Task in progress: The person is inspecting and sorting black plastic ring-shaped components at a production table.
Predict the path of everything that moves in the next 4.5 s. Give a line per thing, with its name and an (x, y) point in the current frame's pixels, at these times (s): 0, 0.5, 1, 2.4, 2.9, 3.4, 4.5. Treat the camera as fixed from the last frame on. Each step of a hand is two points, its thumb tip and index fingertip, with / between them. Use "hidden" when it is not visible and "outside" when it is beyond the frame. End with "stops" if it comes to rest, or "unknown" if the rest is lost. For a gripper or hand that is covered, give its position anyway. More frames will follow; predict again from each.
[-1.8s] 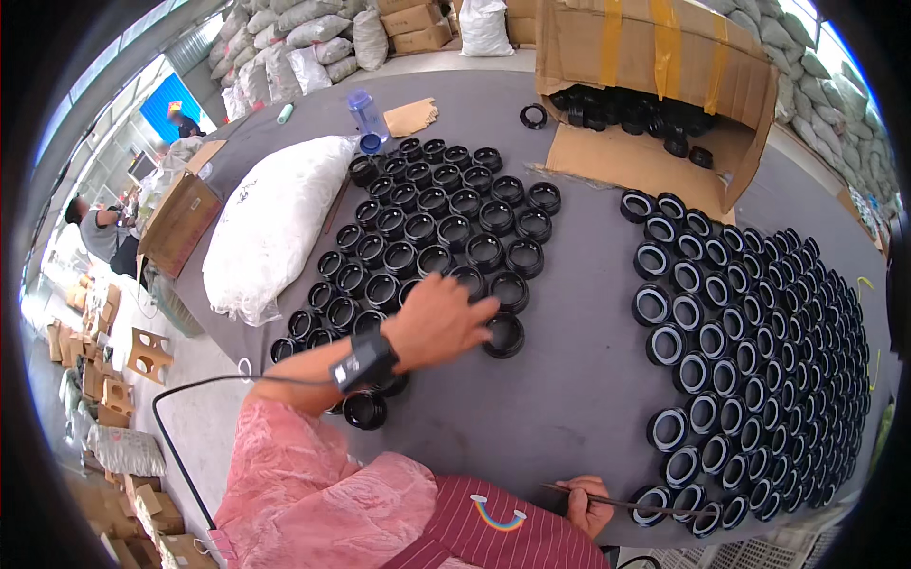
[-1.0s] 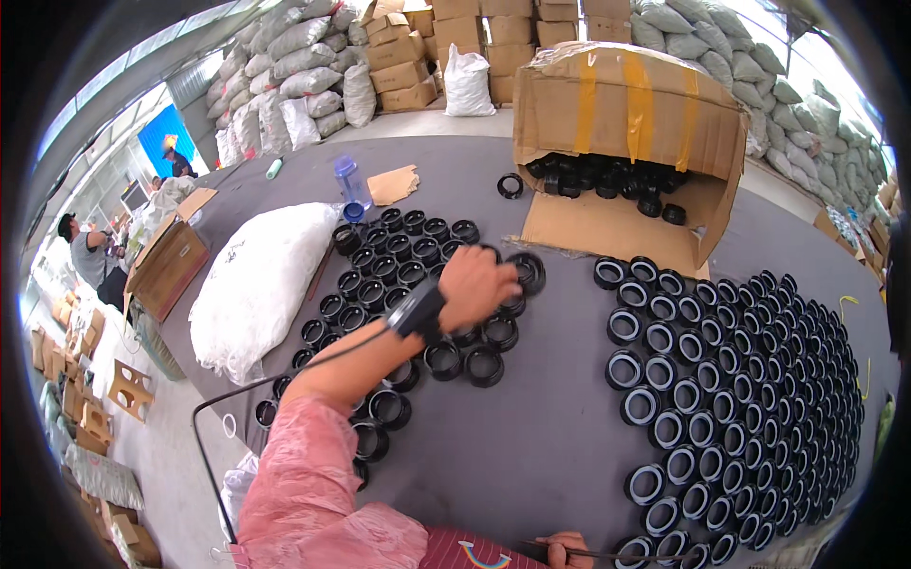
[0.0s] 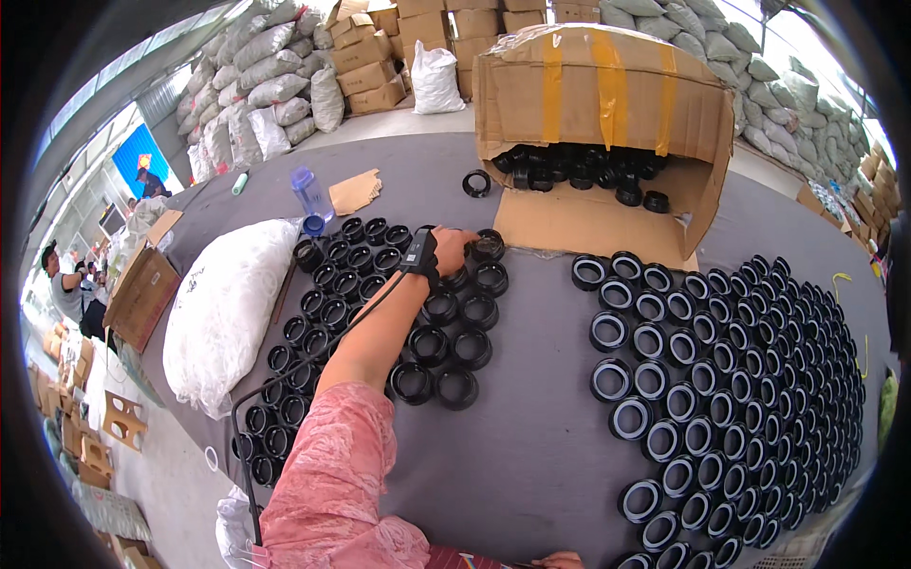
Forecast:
thin metal rod tool: hidden hidden hidden outside (606, 565) (615, 563) (624, 548)
black ring with pale gasket: (609, 330) (609, 330) (609, 330) (609, 330) (547, 387) (515, 476) (490, 551)
black ring with pale gasket: hidden hidden hidden hidden (544, 327) (527, 407) (527, 456)
black ring with pale gasket: (616, 294) (616, 294) (616, 294) (614, 300) (583, 359) (568, 447) (563, 486)
black ring with pale gasket: (612, 380) (612, 380) (612, 380) (612, 380) (579, 423) (564, 532) (564, 532)
black ring with pale gasket: (588, 270) (588, 270) (588, 270) (621, 269) (596, 322) (585, 409) (590, 440)
left hand: (458, 250)/(475, 241) (452, 247)/(468, 236) (486, 238)/(500, 227) (605, 293)/(625, 275) (576, 348)/(599, 331) (564, 434)/(591, 418) (512, 561)/(513, 515)
right hand: (540, 540)/(534, 533) (537, 542)/(532, 536) (538, 545)/(534, 541) (537, 565)/(532, 564) (543, 559)/(536, 559) (566, 547)/(558, 543) (593, 530)/(586, 518)

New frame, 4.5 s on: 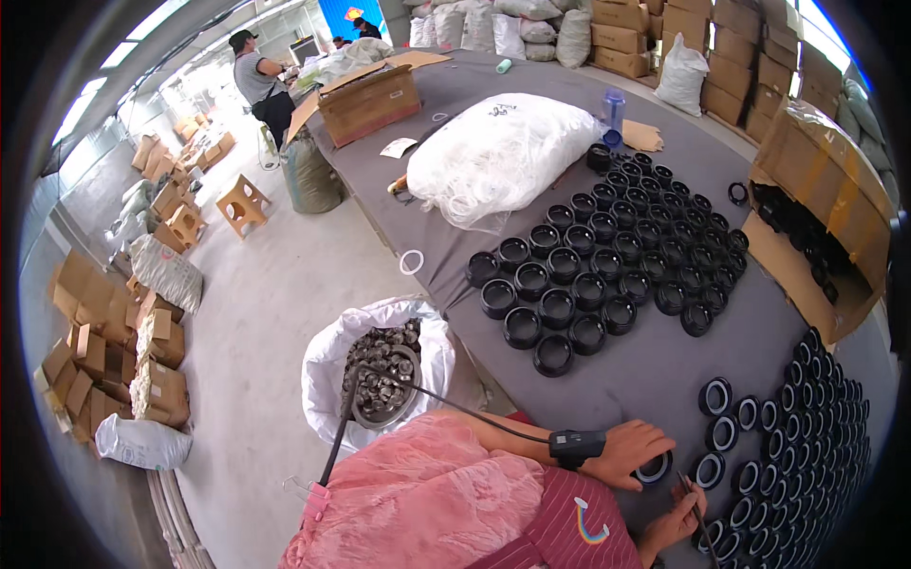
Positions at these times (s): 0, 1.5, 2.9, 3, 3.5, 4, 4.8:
thin metal rod tool: (702, 523) (667, 540) (699, 502) (697, 502) (693, 526) (687, 520) (643, 540)
black ring with pale gasket: (652, 462) (651, 460) (656, 324) stops
black ring with pale gasket: (716, 397) (716, 397) (716, 397) (716, 397) (676, 429) (642, 462) (643, 460)
left hand: (633, 489)/(670, 444) (616, 481)/(624, 469) (654, 349)/(675, 330) (656, 344)/(683, 321) (656, 449)/(693, 411) (605, 476)/(620, 464) (609, 481)/(625, 462)
right hand: (695, 495)/(693, 483) (657, 481)/(661, 479) (672, 485)/(663, 484) (671, 486)/(663, 484) (673, 493)/(672, 486) (649, 482)/(644, 481) (642, 473)/(648, 468)

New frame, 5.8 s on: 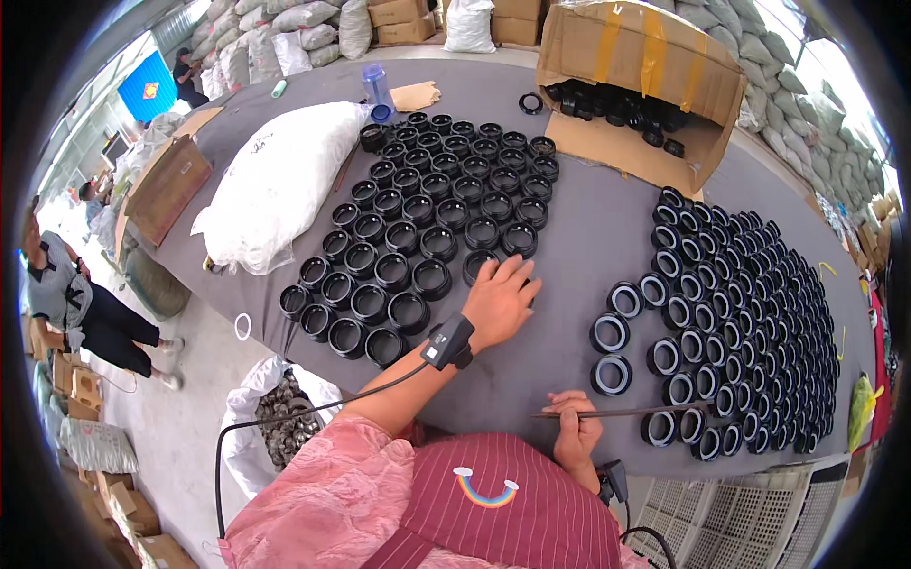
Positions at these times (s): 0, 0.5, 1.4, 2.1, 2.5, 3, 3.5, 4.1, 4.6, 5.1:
thin metal rod tool: (623, 413) (615, 408) (633, 402) (612, 424) (613, 435) (610, 435) (622, 438) (610, 421) (597, 417) (612, 419)
black ring with pale gasket: (609, 334) (609, 334) (557, 360) (527, 393) (528, 395) (529, 395) (531, 397) (529, 399) (523, 393) (530, 386)
left hand: (528, 319)/(539, 286) (554, 330)/(561, 282) (556, 377)/(571, 335) (525, 429)/(539, 373) (516, 426)/(514, 408) (516, 422)/(515, 402) (517, 428)/(512, 410) (518, 424)/(528, 374) (514, 418)/(525, 374) (519, 414)/(522, 402)
right hand: (567, 409)/(557, 409) (560, 410)/(550, 414) (589, 402)/(583, 405) (575, 406)/(564, 401) (549, 416)/(546, 414) (539, 416)/(539, 413) (549, 416)/(552, 416) (540, 413)/(536, 411) (553, 400)/(543, 395) (561, 403)/(557, 398)

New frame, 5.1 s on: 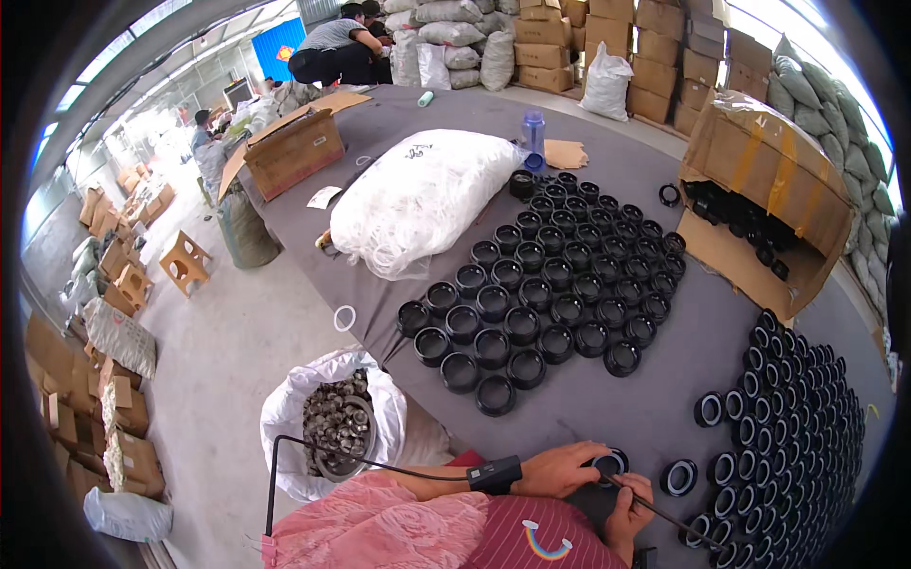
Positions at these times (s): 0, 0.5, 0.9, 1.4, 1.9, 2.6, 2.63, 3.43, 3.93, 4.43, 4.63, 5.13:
thin metal rod tool: (663, 514) (654, 525) (652, 523) (636, 536) (672, 509) (630, 535) (637, 528) (671, 522) (678, 522) (672, 510) stops
black ring with pale gasket: (608, 467) (607, 468) (607, 464) (606, 464) (608, 466) (606, 468) (605, 469) (589, 387) (581, 371) stops
black ring with pale gasket: (679, 477) (679, 477) (679, 477) (679, 477) (679, 477) (679, 477) (679, 477) (679, 477) (679, 477) (610, 462) stops
left hand: (585, 488)/(591, 478) (580, 489)/(587, 477) (579, 484)/(589, 473) (582, 485)/(587, 474) (582, 485)/(594, 468) (591, 492)/(614, 447) (591, 492)/(614, 447) (581, 406)/(610, 373) (621, 493)/(654, 442) (593, 486)/(616, 439) (589, 483)/(608, 450) (588, 485)/(595, 469)
right hand: (626, 488)/(623, 483) (619, 492)/(616, 483) (604, 486)/(609, 477) (620, 474)/(623, 472) (610, 486)/(612, 481) (618, 483)/(620, 481) (620, 483)/(621, 483) (634, 495)/(626, 494) (665, 486)/(667, 482) (640, 478)/(636, 472) (639, 484)/(635, 479) (623, 482)/(621, 479)

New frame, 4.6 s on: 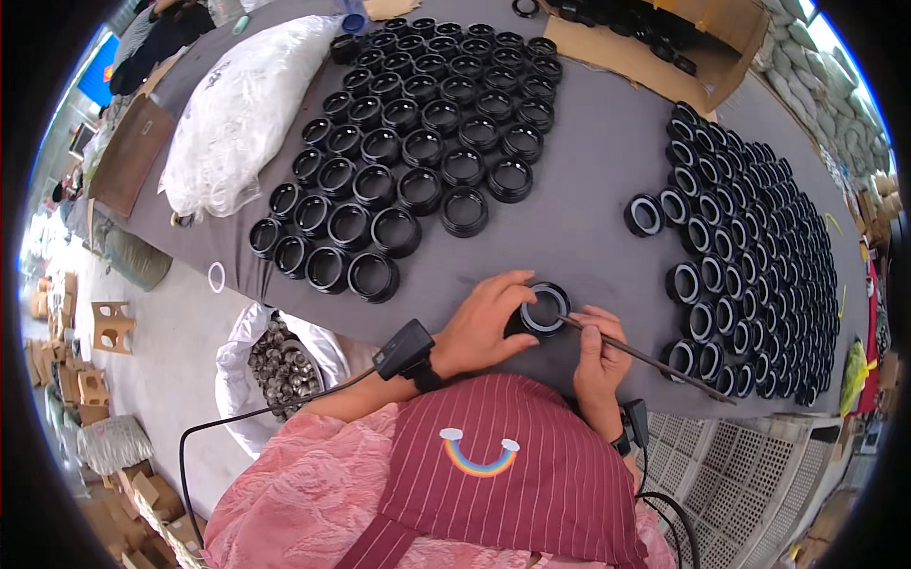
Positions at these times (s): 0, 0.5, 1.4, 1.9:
thin metal rod tool: (648, 360) (643, 356) (621, 375) (644, 365)
left hand: (529, 340)/(534, 296) (529, 343)/(528, 323) stops
right hand: (589, 325)/(582, 321) (567, 329)/(564, 326) (560, 317)/(562, 308) (574, 315)/(577, 314)

